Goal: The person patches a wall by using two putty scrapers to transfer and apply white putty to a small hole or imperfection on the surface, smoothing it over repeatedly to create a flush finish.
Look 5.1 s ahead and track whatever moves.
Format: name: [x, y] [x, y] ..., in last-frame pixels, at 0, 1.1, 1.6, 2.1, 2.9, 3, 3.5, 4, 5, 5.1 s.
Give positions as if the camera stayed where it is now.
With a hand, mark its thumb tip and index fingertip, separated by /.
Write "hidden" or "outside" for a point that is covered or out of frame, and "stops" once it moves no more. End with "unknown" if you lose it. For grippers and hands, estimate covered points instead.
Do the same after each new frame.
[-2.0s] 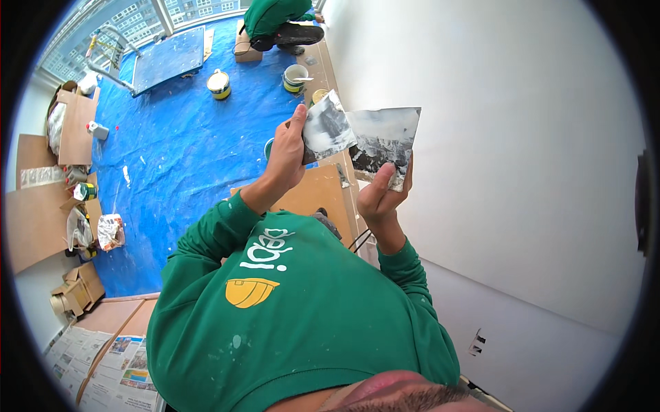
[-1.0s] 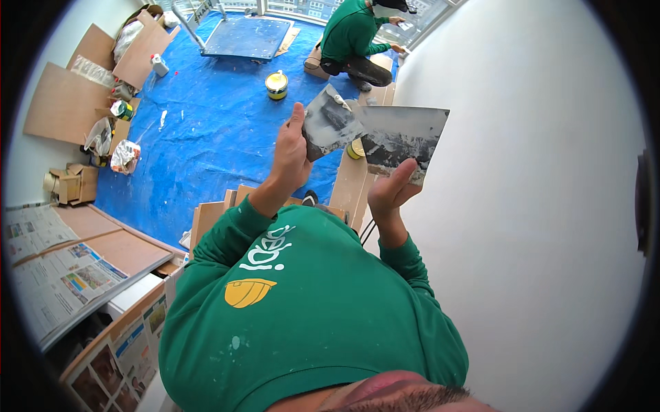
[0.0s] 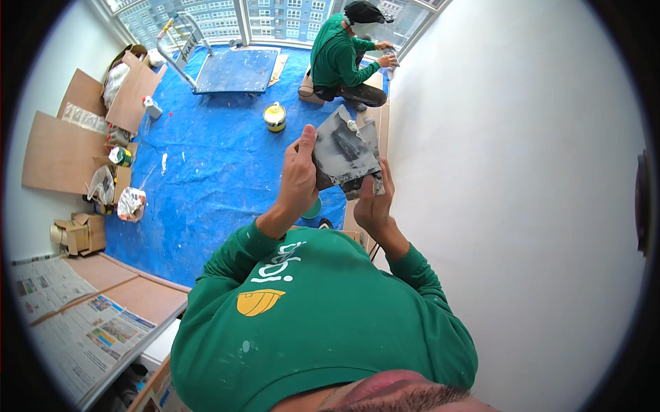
small square metal putty scraper: [342, 147] [360, 160] [350, 153] [347, 123] [352, 133] [356, 139] [352, 139] [355, 187] [337, 172] [332, 164]
wide tapered metal putty scraper: [369, 170] [399, 144] [380, 176] [366, 192] [341, 187] [344, 190] [401, 175] [394, 166] [412, 169] [419, 169]
left hand: [304, 127]/[326, 136] [373, 169]/[362, 178] [351, 134]/[369, 144] [300, 113]/[349, 114] [313, 145]/[347, 130] [329, 142]/[349, 137] [315, 128]/[337, 138] [348, 162]/[335, 181] [309, 153]/[329, 170] [299, 145]/[326, 157]
right hand: [364, 176]/[365, 155] [430, 150]/[416, 137] [417, 164]/[402, 160] [394, 169]/[383, 161] [354, 172]/[334, 171] [361, 169]/[340, 165] [411, 178]/[417, 167] [407, 166]/[410, 156] [405, 176]/[415, 165] [419, 176]/[422, 166]

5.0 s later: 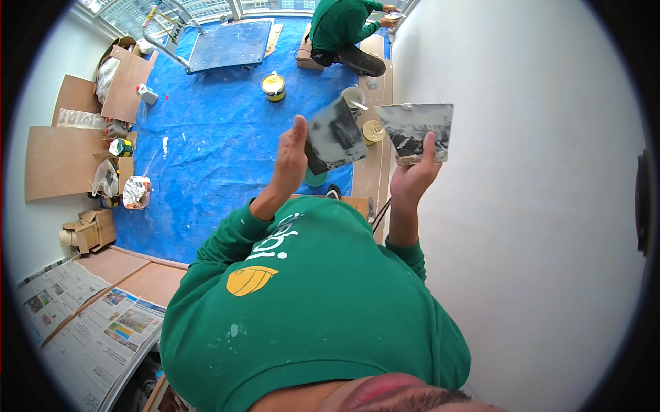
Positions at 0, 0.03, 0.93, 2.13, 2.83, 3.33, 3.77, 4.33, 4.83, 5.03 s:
small square metal putty scraper: [334, 137] [329, 129] [273, 94] [362, 45] [356, 78] [332, 93] [336, 96] [337, 90] [329, 89] [329, 89]
wide tapered metal putty scraper: [418, 131] [425, 131] [338, 130] [402, 54] [365, 80] [359, 92] [348, 101] [340, 82] [331, 80] [331, 79]
left hand: [302, 119]/[326, 135] [290, 111]/[322, 122] [241, 79]/[271, 75] [366, 32]/[354, 42] [357, 66]/[352, 78] [334, 82]/[330, 91] [333, 87]/[335, 94] [338, 80]/[332, 86] [332, 80]/[321, 86] [333, 80]/[322, 86]
right hand: [410, 139]/[421, 126] [426, 139]/[429, 127] [353, 123]/[338, 127] [409, 61]/[396, 64] [359, 85]/[365, 85] [356, 96]/[358, 95] [352, 103]/[349, 103] [349, 118]/[354, 117] [346, 111]/[345, 114] [350, 112]/[349, 114]

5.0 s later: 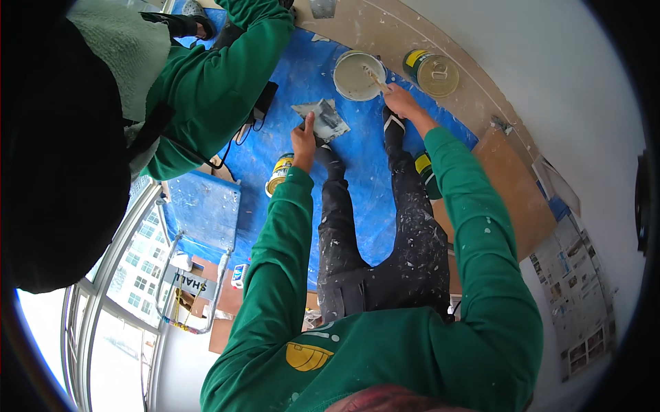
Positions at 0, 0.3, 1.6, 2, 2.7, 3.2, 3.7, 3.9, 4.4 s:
small square metal putty scraper: [329, 123] [327, 116] [355, 90] [358, 85] [358, 86] [333, 91] [349, 106] [349, 106] [456, 335]
wide tapered metal putty scraper: [304, 110] [301, 105] [331, 73] [335, 63] [333, 65] [307, 72] [354, 73] [411, 75] [532, 226]
long flat stirring stick: [379, 83] [388, 101] [415, 127] [421, 138] [432, 140] [393, 99] [377, 103] stops
left hand: [311, 112]/[314, 130] [308, 106]/[311, 121] [333, 75]/[343, 88] [336, 70]/[346, 88] [335, 71]/[342, 90] [306, 80]/[318, 91] [311, 88]/[338, 93] [304, 88]/[335, 95] [382, 394]/[497, 344]
right hand: [385, 94]/[385, 95] [398, 107]/[394, 107] [465, 187]/[464, 164] [464, 199]/[466, 177] [471, 206]/[475, 183] [419, 128]/[421, 115] [371, 103]/[355, 102] [414, 112]/[404, 105] [494, 259]/[510, 237]

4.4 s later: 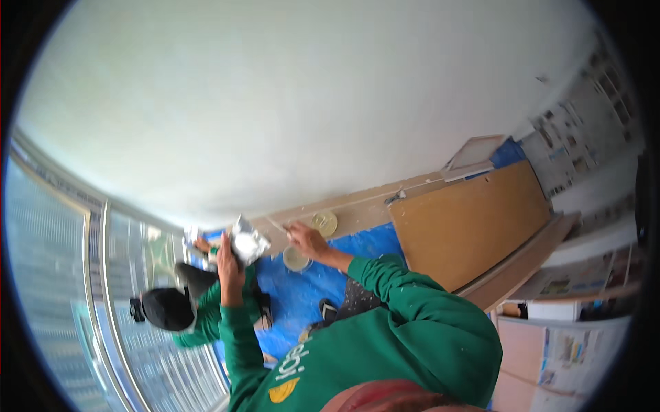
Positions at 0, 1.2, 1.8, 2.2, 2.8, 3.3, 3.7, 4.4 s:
small square metal putty scraper: [249, 241] [443, 253] [442, 245] [445, 239] [535, 140] [532, 103] [529, 73] [527, 72]
wide tapered metal putty scraper: [278, 226] [503, 266] [509, 248] [507, 197] [552, 131] [548, 121] [522, 94] [548, 73]
left hand: [241, 248]/[235, 233] [432, 240]/[436, 244] [426, 236]/[435, 240] [426, 232]/[437, 237] [531, 133]/[529, 137] [529, 96]/[525, 99] [529, 71]/[527, 88] [519, 59]/[523, 63]
right hand: [291, 239]/[289, 232] [507, 275]/[504, 276] [520, 254]/[516, 251] [518, 205]/[512, 202] [561, 144]/[551, 135] [556, 121]/[549, 118] [530, 93]/[524, 89] [552, 86]/[556, 81]

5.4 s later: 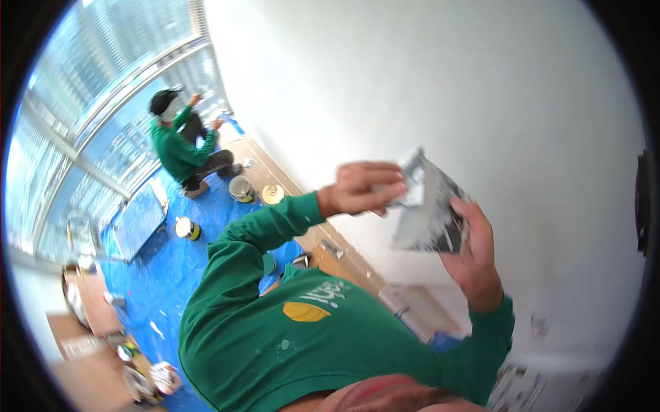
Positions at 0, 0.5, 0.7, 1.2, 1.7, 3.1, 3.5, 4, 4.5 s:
small square metal putty scraper: [410, 180] [384, 213] [382, 218] [386, 221] [380, 221] [386, 218] stops
wide tapered metal putty scraper: [433, 211] [612, 181] hidden hidden hidden [624, 211] hidden hidden [550, 212]
left hand: [392, 213]/[405, 186] [372, 194]/[386, 200] [370, 201]/[382, 208] [378, 204]/[388, 212] [371, 203]/[382, 209] [383, 197]/[393, 208] [377, 198]/[390, 207] [379, 198]/[389, 210] [386, 193]/[395, 208]
right hand: [460, 200]/[439, 188] [628, 203]/[625, 183] unknown

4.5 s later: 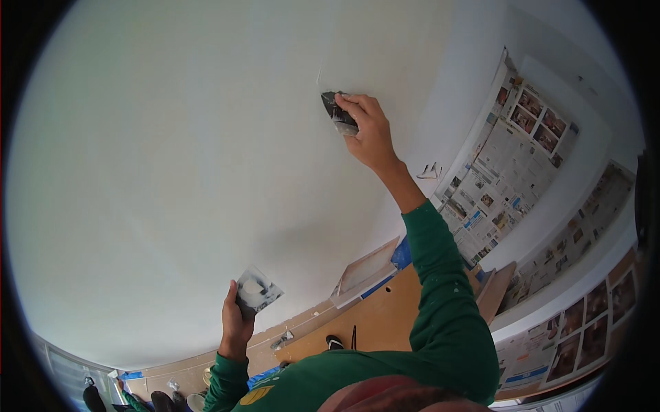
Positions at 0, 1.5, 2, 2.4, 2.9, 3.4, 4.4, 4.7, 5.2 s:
small square metal putty scraper: [257, 291] [258, 251] [256, 318] [250, 327] [242, 317] [243, 317] [337, 312] [314, 312] [242, 336]
wide tapered metal putty scraper: [339, 112] [309, 246] [328, 129] [345, 32] outside [296, 129] [370, 277] [382, 186] outside
left hand: [231, 282]/[250, 279] [271, 296]/[262, 259] [253, 329]/[251, 316] [243, 336]/[243, 326] [232, 325]/[237, 314] [229, 324]/[237, 313] [301, 305]/[327, 290] [274, 318]/[296, 297] [209, 338]/[225, 323]
right hand: [349, 126]/[339, 100] [330, 224]/[316, 226] outside unknown

